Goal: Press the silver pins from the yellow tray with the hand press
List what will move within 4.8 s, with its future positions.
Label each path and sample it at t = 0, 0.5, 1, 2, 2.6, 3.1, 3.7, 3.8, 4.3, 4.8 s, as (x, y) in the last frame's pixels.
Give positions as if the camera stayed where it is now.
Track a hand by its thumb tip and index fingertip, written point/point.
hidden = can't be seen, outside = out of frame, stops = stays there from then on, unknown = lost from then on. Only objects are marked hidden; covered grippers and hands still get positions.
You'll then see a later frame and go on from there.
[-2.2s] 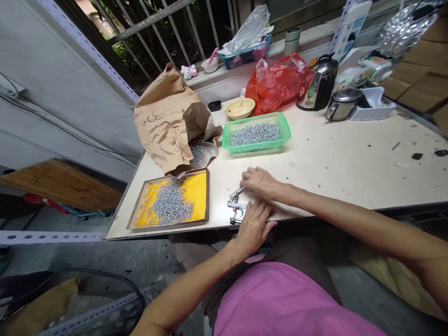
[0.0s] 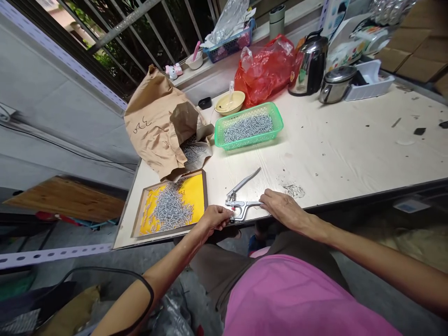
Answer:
silver hand press pliers: (240, 203) (241, 203) (241, 201) (245, 195) (238, 199) (241, 196) (237, 203) (237, 203) (238, 201) (238, 198)
small silver pin: hidden hidden hidden hidden hidden hidden hidden hidden (202, 200) (186, 195)
left hand: (238, 212)/(230, 219) (239, 213)/(232, 219) (237, 212)/(230, 220) (255, 196)/(253, 194) (269, 213)/(269, 201) (273, 219)/(268, 203) (193, 204)/(195, 205) (192, 209)/(194, 209) (201, 200)/(201, 201) (187, 193)/(185, 192)
right hand: (263, 204)/(265, 207) (264, 211)/(251, 179) (263, 205)/(256, 184) (259, 193)/(260, 193) (258, 176)/(257, 176) (228, 213)/(232, 214) (233, 128)/(228, 118) (234, 145)/(229, 137) (252, 203)/(252, 203) (203, 193)/(201, 198)

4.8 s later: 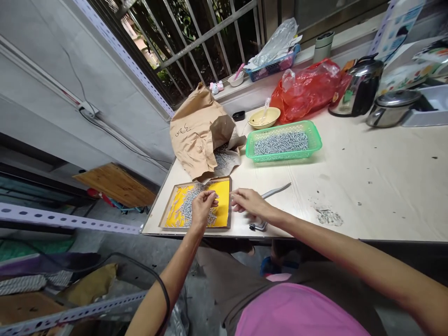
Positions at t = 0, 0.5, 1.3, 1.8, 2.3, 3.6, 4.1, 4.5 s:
silver hand press pliers: (264, 207) (264, 207) (265, 210) (265, 211) (264, 211) (274, 206) (267, 206) (266, 211)
small silver pin: (216, 195) (208, 203) (251, 215) (255, 218) (255, 222) hidden hidden hidden
left hand: (217, 193)/(215, 193) (207, 201)/(207, 199) (253, 213)/(252, 218) (257, 216)/(253, 223) (256, 217)/(253, 224) (286, 210)/(284, 204) (294, 222)/(294, 207) (308, 238)/(306, 220)
right hand: (233, 196)/(231, 201) (208, 203)/(212, 207) (286, 219)/(285, 216) (289, 218)/(289, 222) (287, 223)/(278, 191) (292, 206)/(292, 206) (290, 202)/(288, 195) (279, 189)/(280, 189)

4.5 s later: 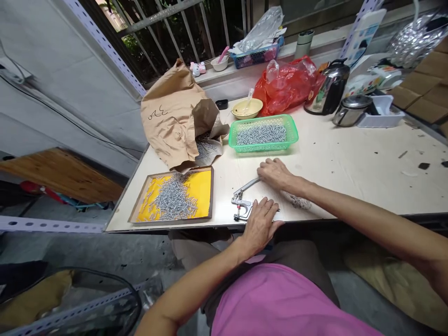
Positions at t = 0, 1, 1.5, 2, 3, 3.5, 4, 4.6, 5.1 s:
small silver pin: hidden hidden hidden hidden (209, 193) (234, 206) (238, 210) stops
left hand: (282, 223)/(281, 207) (183, 191)/(186, 194) (182, 189)/(183, 189) (184, 190)/(186, 192) (207, 195)/(209, 196) (237, 203)/(230, 209) (243, 207)/(234, 214) (242, 213)/(237, 218) (243, 213)/(237, 217)
right hand: (258, 180)/(259, 180) (260, 143)/(258, 134) (263, 190)/(260, 189) (264, 200)/(262, 201) (267, 205)/(264, 206) (266, 205)/(265, 207) (266, 206)/(265, 206) (268, 206)/(269, 209) (263, 209)/(255, 182)

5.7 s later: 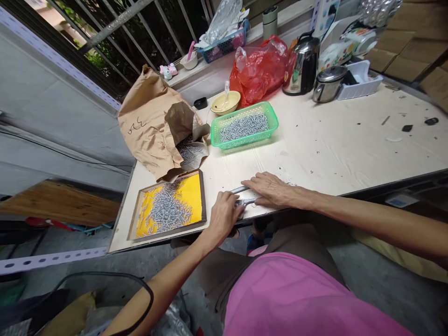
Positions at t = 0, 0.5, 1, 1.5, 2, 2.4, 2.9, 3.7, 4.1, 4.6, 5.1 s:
silver hand press pliers: (239, 198) (248, 193) (245, 191) (238, 197) (239, 199) (237, 204) (235, 199) (240, 200) stops
small silver pin: hidden hidden hidden hidden hidden hidden hidden hidden hidden (195, 199) (233, 207)
left hand: (242, 206)/(240, 199) (258, 203)/(256, 186) (256, 192)/(252, 185) (275, 213)/(271, 198) (278, 220)/(272, 204) (220, 200)/(224, 192) (196, 198)/(200, 200) (194, 200)/(197, 203) (190, 202)/(192, 205) (196, 201)/(198, 202) (235, 206)/(230, 214)
right hand: (255, 201)/(245, 187) (263, 200)/(261, 189) (259, 188)/(259, 185) (253, 170)/(254, 171) (229, 214)/(233, 215) (214, 150)/(215, 151) (240, 186)/(238, 184) (257, 203)/(256, 203) stops

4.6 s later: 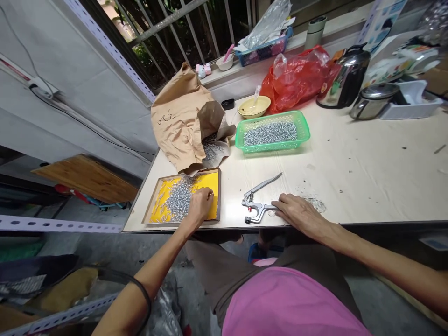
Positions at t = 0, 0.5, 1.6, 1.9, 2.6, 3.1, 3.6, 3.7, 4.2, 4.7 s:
silver hand press pliers: (258, 204) (260, 201) (259, 202) (265, 200) (266, 197) (258, 200) (253, 206) (259, 202) (252, 203) (252, 210)
small silver pin: (213, 194) (250, 210) (250, 214) hidden hidden hidden hidden hidden hidden hidden
left hand: (213, 196)/(215, 198) (253, 209)/(247, 216) (254, 213)/(245, 221) (271, 212)/(271, 195) (274, 201)/(270, 195) (285, 217)/(286, 203) (296, 229)/(294, 214) (296, 232)/(291, 214) (268, 219)/(270, 206) (195, 185)/(198, 184)
right hand: (277, 210)/(275, 209) (278, 209)/(277, 209) (276, 208)/(277, 194) (277, 209)/(278, 196) (278, 196)/(279, 197) (280, 190)/(278, 188) (256, 199)/(255, 198) (246, 214)/(250, 215) (234, 169)/(229, 167) (261, 180)/(254, 174)

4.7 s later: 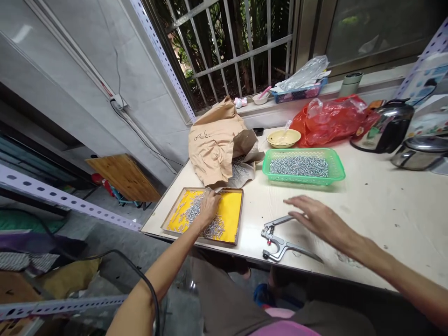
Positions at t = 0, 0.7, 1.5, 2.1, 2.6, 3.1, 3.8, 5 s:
silver hand press pliers: (280, 241) (284, 235) (287, 236) (287, 236) (287, 235) (296, 235) (295, 226) (277, 228)
small silver pin: hidden (268, 237) (273, 247) (273, 247) (274, 243) hidden hidden hidden
left hand: (219, 200)/(222, 200) (273, 237)/(266, 242) (280, 248)/(269, 252) (278, 247)/(269, 252) (277, 238)/(272, 241) (302, 249)/(306, 227) (304, 236)/(301, 223) (291, 251)/(294, 241)
right hand: (294, 211)/(285, 202) (299, 249)/(293, 244) (301, 251)/(295, 237) (305, 252)/(298, 219) (306, 248)/(306, 236) (317, 255)/(315, 232) (309, 233)/(310, 224) (266, 206)/(265, 208)

